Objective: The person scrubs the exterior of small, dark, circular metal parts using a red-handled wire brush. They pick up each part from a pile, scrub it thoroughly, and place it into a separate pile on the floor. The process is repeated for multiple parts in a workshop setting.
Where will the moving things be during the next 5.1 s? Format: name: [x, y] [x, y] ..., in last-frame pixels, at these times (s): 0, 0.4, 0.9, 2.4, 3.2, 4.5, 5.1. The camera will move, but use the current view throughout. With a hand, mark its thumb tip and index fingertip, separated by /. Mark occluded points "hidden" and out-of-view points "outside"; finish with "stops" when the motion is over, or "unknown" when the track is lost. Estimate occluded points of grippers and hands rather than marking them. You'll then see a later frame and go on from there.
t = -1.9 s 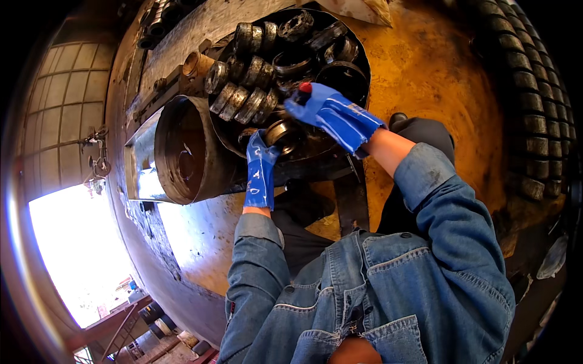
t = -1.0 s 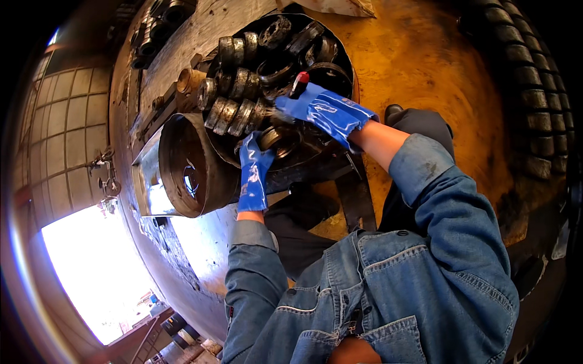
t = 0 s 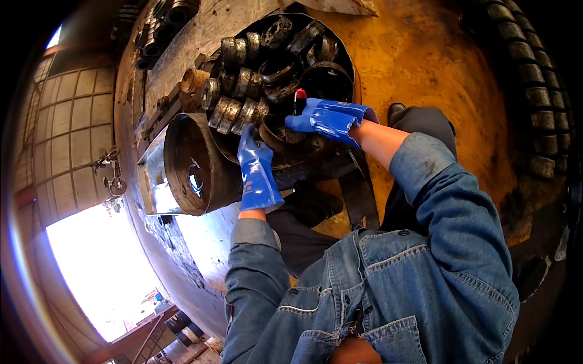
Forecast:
red-handled wire brush: [299, 103] [291, 140] [300, 154] [304, 149] [302, 130] [302, 121] [289, 115]
shiny metal bearing ring: [278, 133] [281, 136] [283, 141] [286, 145] [288, 134] stops
left hand: [266, 138]/[259, 124] [279, 136]/[264, 132] [282, 123]/[275, 125] [285, 128]/[273, 125] [291, 129]/[273, 122] [287, 136]/[286, 131] [283, 135]/[283, 134]
right hand: [291, 119]/[303, 120] [288, 154]/[294, 144] [304, 153]/[304, 145] [305, 146]/[310, 140] [301, 142]/[307, 136] [313, 134]/[319, 128] [291, 130]/[302, 127]

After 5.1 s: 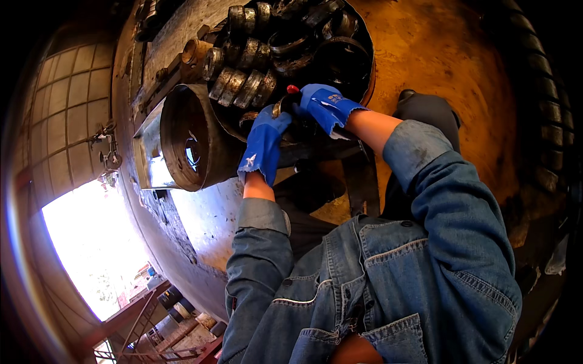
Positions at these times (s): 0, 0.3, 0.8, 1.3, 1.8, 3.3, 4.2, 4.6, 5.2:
red-handled wire brush: [292, 93] [303, 94] [301, 96] [296, 101] [284, 112] [296, 110] [281, 117] [278, 118] [280, 102]
shiny metal bearing ring: [287, 111] [284, 114] [284, 113] [281, 114] [275, 117] [286, 115] [271, 121] stops
left hand: [285, 115]/[284, 112] [281, 116]/[282, 113] [295, 115]/[289, 114] [309, 127]/[291, 118] [304, 130]/[284, 122] [309, 129]/[285, 119] [298, 131]/[281, 122] stops
right hand: [294, 110]/[305, 106] [306, 111]/[319, 105] [306, 111]/[312, 105] [305, 108]/[308, 101] [307, 113]/[300, 106] [308, 109]/[307, 103] [303, 113]/[297, 106] [299, 115]/[292, 108] [306, 101]/[300, 97]

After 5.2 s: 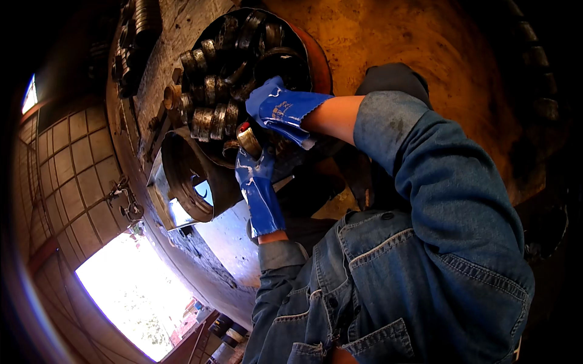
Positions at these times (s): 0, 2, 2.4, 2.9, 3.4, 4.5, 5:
red-handled wire brush: [246, 125] [259, 137] [264, 135] [269, 113] [282, 121] [265, 105] [268, 126]
shiny metal bearing ring: [250, 142] outside hidden [316, 50] stops
dark metal bearing ring: [281, 67] [281, 67] [281, 67] [281, 67] [286, 67] [263, 137] [259, 133]
left hand: [268, 145]/[252, 139] [290, 13]/[268, 6] outside [240, 108]/[229, 100] [265, 72]/[264, 53] [255, 133]/[245, 136] [262, 141]/[244, 141]
right hand: [267, 115]/[263, 113] [286, 131]/[278, 123] [296, 136]/[286, 127] [283, 115]/[285, 109] [296, 116]/[296, 113] [261, 131]/[271, 130] [270, 137]/[274, 131]

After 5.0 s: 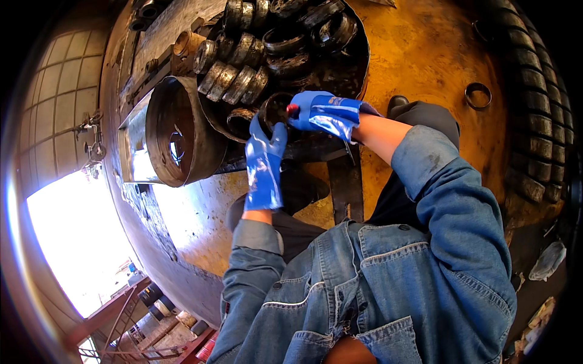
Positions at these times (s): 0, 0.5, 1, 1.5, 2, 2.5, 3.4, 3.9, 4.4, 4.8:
red-handled wire brush: [292, 111] [288, 112] [296, 94] [295, 87] [293, 89] [277, 111] [300, 82] [293, 87] [291, 71] [290, 77]
left hand: [279, 124]/[256, 116] [280, 108]/[265, 101] [277, 116]/[264, 108] [277, 122]/[255, 115] [278, 111]/[260, 101] [271, 110]/[265, 102] [280, 121]/[256, 114] [275, 114]/[261, 106] [280, 126]/[274, 110] [283, 123]/[271, 108]
right hand: [291, 123]/[295, 118] [293, 118]/[297, 113] [291, 115]/[301, 118] [287, 108]/[298, 110] [289, 109]/[295, 105] [290, 117]/[294, 109] [288, 102]/[300, 106] [298, 103]/[306, 97] [275, 90]/[292, 88] [276, 91]/[288, 84]

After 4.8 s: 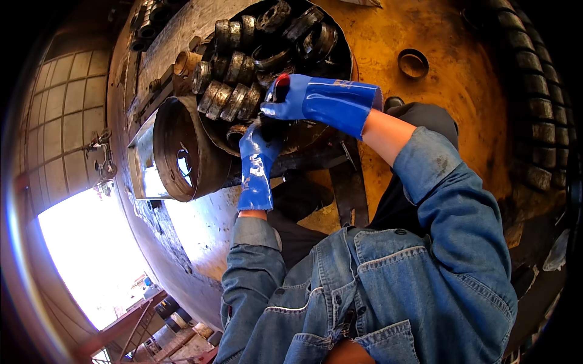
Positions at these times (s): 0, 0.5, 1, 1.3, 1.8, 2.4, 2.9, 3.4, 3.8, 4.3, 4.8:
red-handled wire brush: [280, 89] [292, 89] [296, 92] [287, 92] [273, 96] [304, 85] [280, 115] [316, 107] [311, 63] [302, 87] [305, 90]
dark metal bearing ring: [274, 127] [284, 125] [282, 121] [277, 126] [278, 131] [284, 125] [274, 131] [281, 125] [274, 125] [255, 124] [273, 123]
left hand: [279, 133]/[268, 119] [260, 124]/[260, 103] [247, 125]/[258, 119] [248, 117]/[271, 110] [248, 115]/[267, 96] [263, 124]/[252, 119] [247, 110]/[267, 99] [253, 117]/[267, 111] [243, 120]/[249, 116] [239, 126]/[246, 116] [246, 126]/[249, 113]
right hand: [267, 103]/[279, 95] [283, 110]/[298, 107] [299, 103]/[305, 99] [303, 103]/[309, 97] [261, 117]/[275, 111] [297, 92]/[311, 88] [268, 121]/[272, 117] [312, 118]/[318, 113] [287, 69]/[294, 77] [276, 97]/[286, 103] [301, 97]/[313, 96]

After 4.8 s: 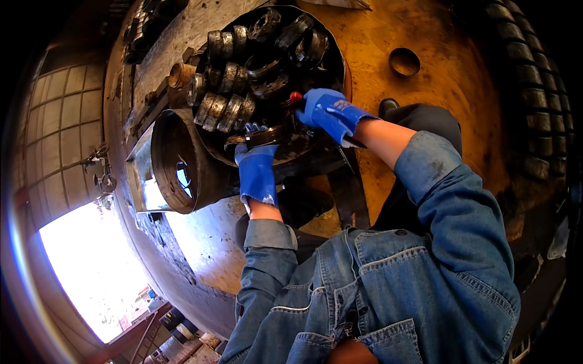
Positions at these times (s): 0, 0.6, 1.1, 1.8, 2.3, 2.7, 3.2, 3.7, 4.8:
red-handled wire brush: [295, 102] [300, 84] [296, 78] [299, 87] [276, 105] [286, 117] [277, 116] [280, 89] [272, 103]
dark metal bearing ring: [266, 136] [260, 131] [264, 135] [267, 126] [266, 140] [264, 134] [267, 131] [270, 124] [235, 138]
left hand: [239, 141]/[242, 128] [236, 141]/[243, 130] [231, 131]/[249, 125] [232, 131]/[247, 125] [240, 132]/[257, 123] [237, 136]/[256, 124] [250, 130]/[255, 125] [269, 129]/[250, 130] [228, 144]/[233, 142]
right hand: [291, 110]/[303, 106] [289, 90]/[297, 97] [283, 90]/[293, 92] [286, 94]/[297, 98] [258, 118]/[260, 120] [279, 133]/[288, 131] [276, 120]/[285, 115] [280, 99]/[287, 98] [287, 112]/[292, 107]

